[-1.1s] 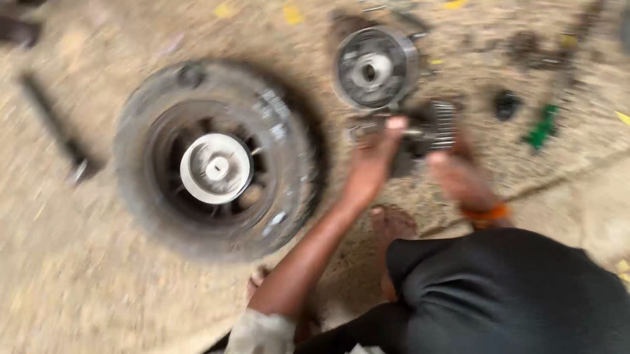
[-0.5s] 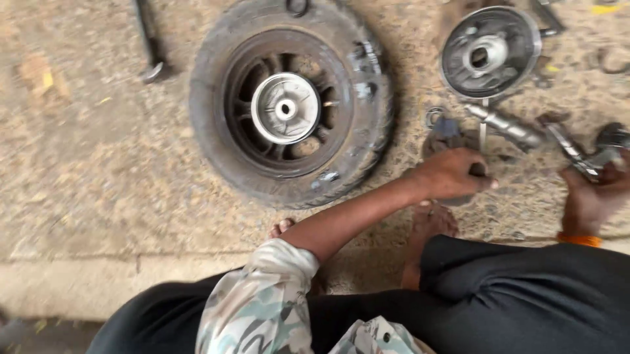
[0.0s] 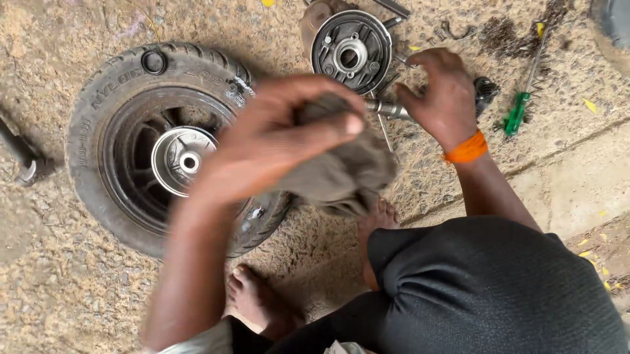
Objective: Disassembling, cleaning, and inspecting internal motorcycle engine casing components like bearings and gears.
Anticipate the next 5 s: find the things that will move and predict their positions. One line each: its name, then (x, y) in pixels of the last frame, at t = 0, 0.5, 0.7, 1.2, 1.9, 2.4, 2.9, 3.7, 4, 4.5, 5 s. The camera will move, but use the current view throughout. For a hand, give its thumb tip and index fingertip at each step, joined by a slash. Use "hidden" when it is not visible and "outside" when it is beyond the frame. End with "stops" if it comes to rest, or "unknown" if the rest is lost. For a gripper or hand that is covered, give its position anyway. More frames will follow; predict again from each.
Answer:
steel gear shaft: (472, 115) (461, 107) stops
dirty grey-brown rag: (337, 162) (265, 257) (242, 287) (264, 240) (272, 239) (274, 238) (271, 238) (347, 173) (344, 181) (340, 159) (307, 180)
steel ball bearing: (352, 111) (352, 111) (358, 115) (374, 141) (347, 126) (368, 127) (377, 108) hidden hidden hidden hidden
right hand: (400, 87)/(413, 65) (361, 128)/(365, 116) (356, 132)/(365, 126) (390, 119)/(389, 136) (368, 127)/(367, 137) (383, 110)/(377, 121) (401, 111)/(396, 126) (361, 158)/(331, 154) (381, 177)/(366, 130) (357, 175)/(337, 132) (314, 152)/(313, 145)

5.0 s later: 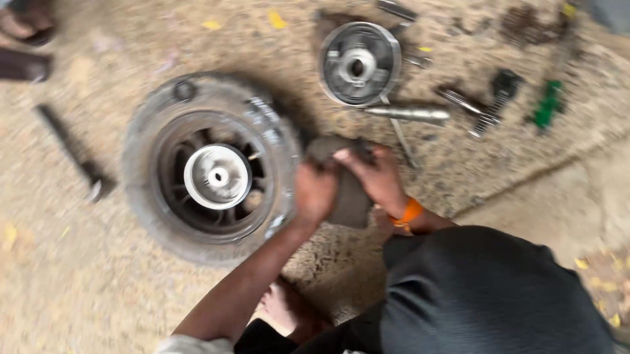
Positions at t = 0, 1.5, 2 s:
dirty grey-brown rag: (342, 182) (371, 192) (414, 174)
round metal gearbox casing cover: (358, 63) (352, 64) outside
left hand: (336, 160)/(336, 159) (369, 178)/(362, 179) (421, 168)/(408, 124)
right hand: (347, 154)/(346, 148) (340, 112)/(350, 18) outside

